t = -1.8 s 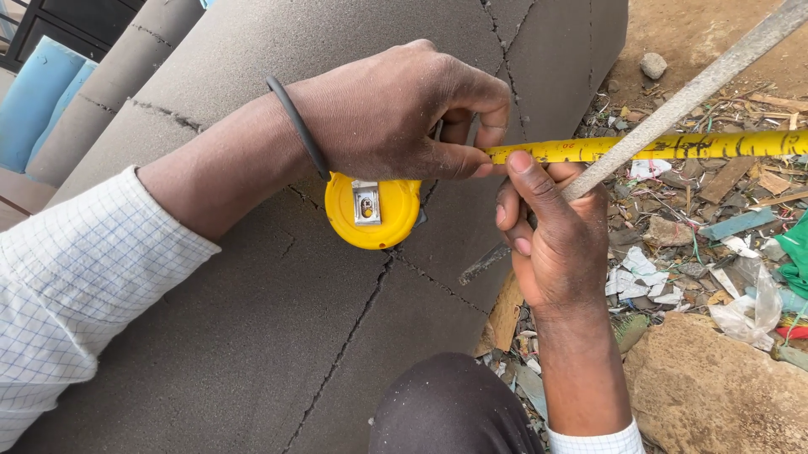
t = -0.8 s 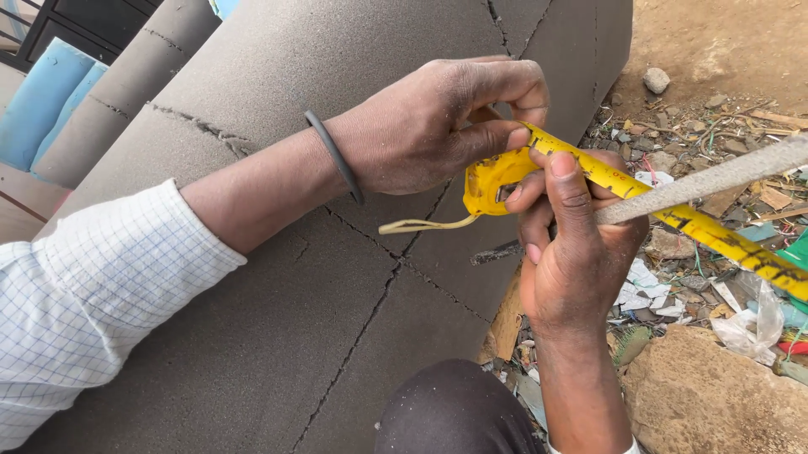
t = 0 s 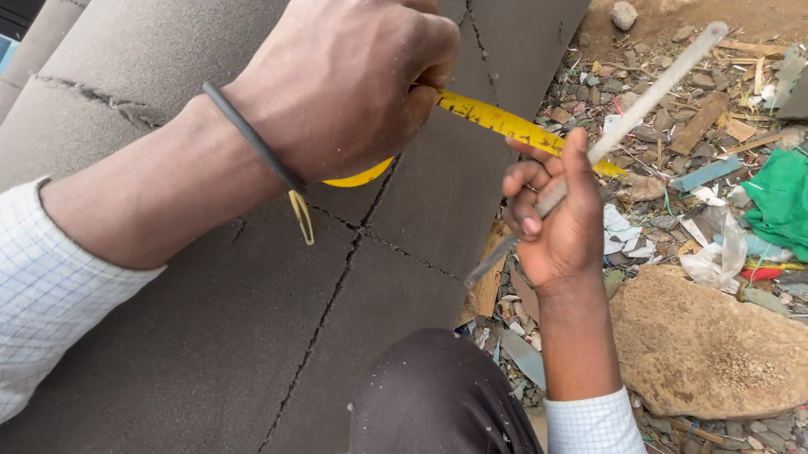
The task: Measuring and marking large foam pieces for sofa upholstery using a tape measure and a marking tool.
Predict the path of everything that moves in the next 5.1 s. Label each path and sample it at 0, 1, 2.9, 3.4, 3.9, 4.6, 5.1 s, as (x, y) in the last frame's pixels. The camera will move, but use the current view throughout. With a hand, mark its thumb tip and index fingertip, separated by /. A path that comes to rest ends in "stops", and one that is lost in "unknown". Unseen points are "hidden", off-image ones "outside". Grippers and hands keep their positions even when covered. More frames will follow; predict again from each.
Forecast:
yellow tape measure: (359, 166) (417, 31) hidden hidden (383, 104) (374, 285) (379, 274)
long thin metal blade: (600, 149) hidden (515, 191) (524, 220) (556, 278) (488, 347) (449, 383)
left hand: (406, 88)/(402, 91) outside unknown
right hand: (582, 134)/(511, 145) (533, 233)/(527, 224) (516, 210)/(506, 202) (530, 229)/(515, 222) (557, 273)/(543, 274) (483, 357)/(496, 356) (447, 361)/(453, 357)

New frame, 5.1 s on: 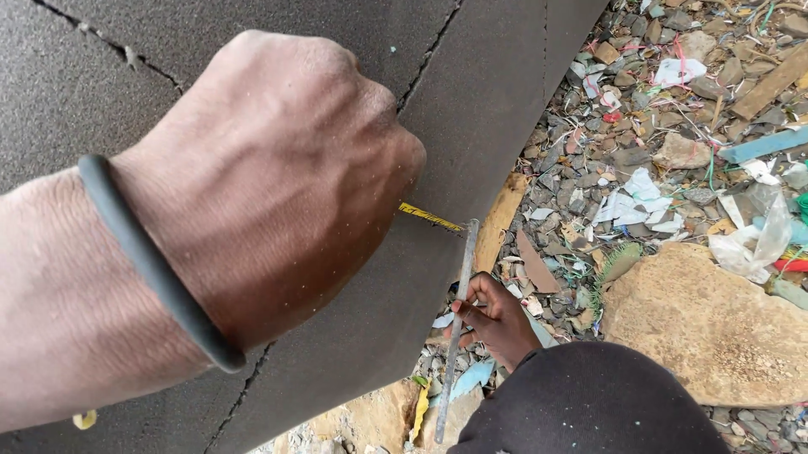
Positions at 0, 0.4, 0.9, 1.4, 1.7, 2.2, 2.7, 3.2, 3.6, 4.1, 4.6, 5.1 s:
yellow tape measure: (410, 209) (413, 216) (411, 223) (411, 225) (416, 210) (482, 122) outside outside outside outside outside outside
long thin metal blade: (456, 330) (451, 327) (455, 339) (459, 342) (586, 255) outside hidden hidden hidden outside outside outside
left hand: (341, 165)/(319, 227) (355, 163)/(322, 208) (348, 171)/(317, 221) (369, 164)/(311, 242) (374, 171)/(359, 218) (444, 29)/(421, 111) outside outside outside outside outside outside
right hand: (456, 307)/(462, 303) (448, 301)/(459, 301) (450, 319)/(464, 318) (463, 355)/(467, 343) (591, 246)/(592, 238) outside outside unknown

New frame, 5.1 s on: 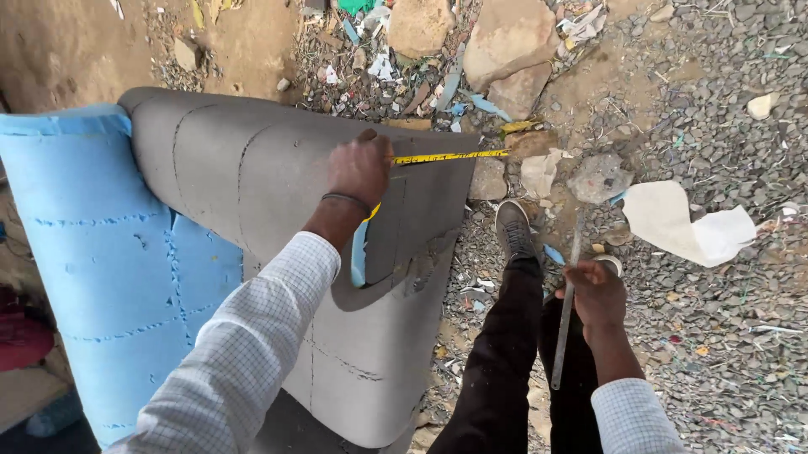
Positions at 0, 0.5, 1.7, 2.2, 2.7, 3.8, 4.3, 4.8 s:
yellow tape measure: (372, 208) (383, 172) (386, 175) (388, 172) (390, 175) (392, 177) (397, 264) (399, 265)
long thin metal blade: (568, 299) (564, 284) (503, 248) (491, 233) (488, 216) (491, 224) (496, 230) (491, 239)
left hand: (386, 164)/(383, 161) (390, 127)/(396, 130) (391, 133)/(395, 126) (397, 133)/(398, 133) (398, 136)/(399, 135) (401, 138)/(403, 138) (400, 228)/(398, 233) (400, 230)/(395, 234)
right hand: (570, 270)/(577, 269) (566, 259)/(569, 261) (509, 229)/(510, 228) (503, 213)/(503, 211) (491, 201)/(489, 201) (486, 203)/(482, 200) (494, 229)/(492, 227) (491, 232)/(489, 231)

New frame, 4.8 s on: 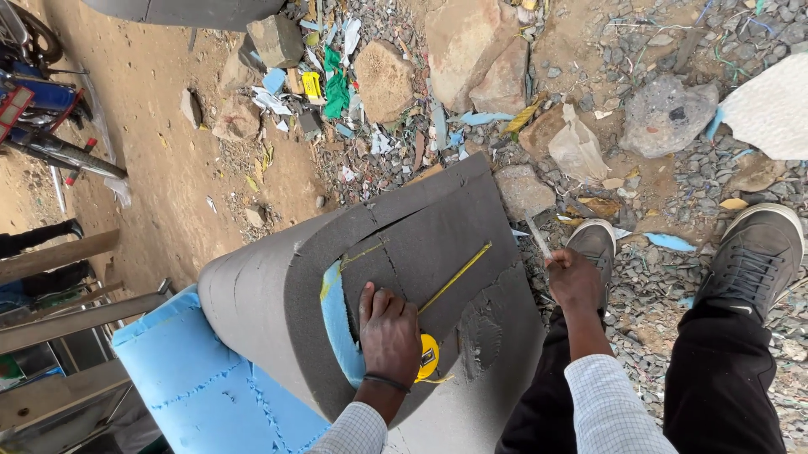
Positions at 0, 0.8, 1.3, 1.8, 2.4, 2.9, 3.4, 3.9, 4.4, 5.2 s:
yellow tape measure: (425, 356) (425, 356) (426, 355) (447, 324) outside outside outside outside outside outside
long thin metal blade: (555, 267) (548, 291) (545, 292) (574, 254) outside (673, 350) outside outside outside outside
left hand: (410, 313)/(409, 319) (405, 316)/(410, 319) (411, 312)/(410, 317) (441, 291)/(442, 295) outside outside outside outside outside outside
right hand: (549, 259)/(549, 259) (532, 269)/(522, 274) (529, 271)/(518, 276) (571, 253)/(570, 250) outside (589, 302)/(611, 306) outside outside outside outside

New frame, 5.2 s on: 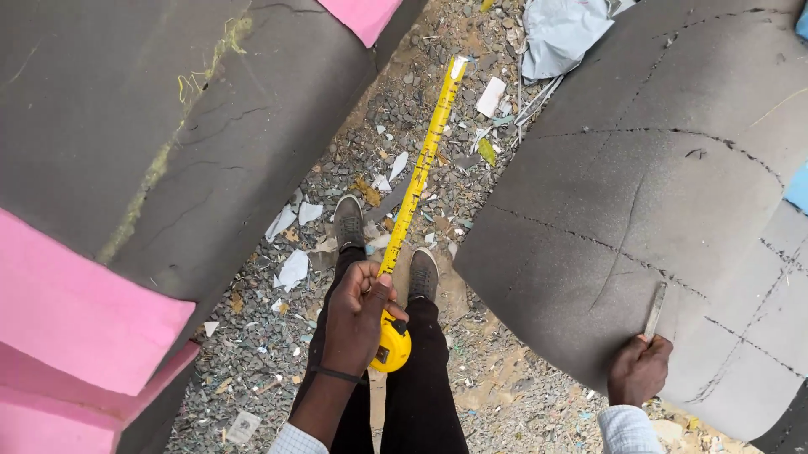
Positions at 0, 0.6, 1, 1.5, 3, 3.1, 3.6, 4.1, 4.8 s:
yellow tape measure: (390, 344) (442, 194) (720, 111) outside (732, 154) (732, 152) (743, 154) (743, 148) (739, 147)
long thin metal blade: (651, 325) (645, 314) (643, 316) (804, 183) (754, 194) (755, 193) (761, 196) (767, 192) (769, 194)
left hand: (387, 275)/(391, 278) (488, 129)/(469, 143) (770, 109)/(734, 113) outside (773, 177)/(763, 175) (774, 175)/(763, 174) (782, 183)/(771, 179) (779, 179)/(770, 178) (777, 177)/(770, 176)
right hand: (647, 340)/(647, 346) (635, 325)/(631, 330) (643, 323)/(632, 321) (800, 180)/(780, 171) (755, 190)/(751, 178) (757, 190)/(753, 179) (765, 193)/(760, 184) (773, 191)/(764, 183) (773, 188)/(769, 181)

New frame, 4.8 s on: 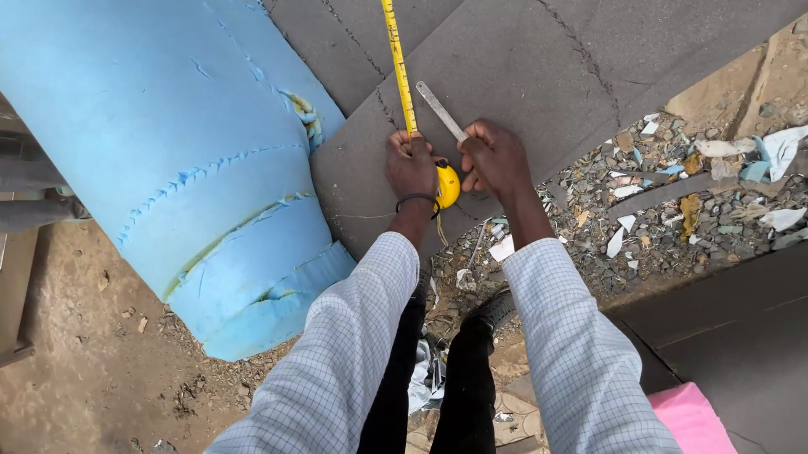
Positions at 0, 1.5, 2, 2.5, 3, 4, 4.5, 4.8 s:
yellow tape measure: (446, 185) (445, 187) (590, 128) (613, 95) (600, 99) (608, 126) stops
long thin metal blade: (463, 139) (556, 239) (605, 251) (588, 280) (571, 281) (594, 240) stops
left hand: (415, 137)/(415, 138) (427, 134)/(425, 139) (611, 123)/(606, 122) (640, 123)/(650, 117) (628, 118)/(620, 117) (618, 124)/(620, 123) (618, 123)/(621, 122) (619, 117)/(616, 120)
right hand: (462, 146)/(456, 152) (562, 230)/(550, 227) (616, 244)/(609, 240) (602, 274)/(597, 269) (584, 273)/(580, 271) (605, 239)/(601, 234) (609, 236)/(605, 231) (608, 232)/(604, 227)

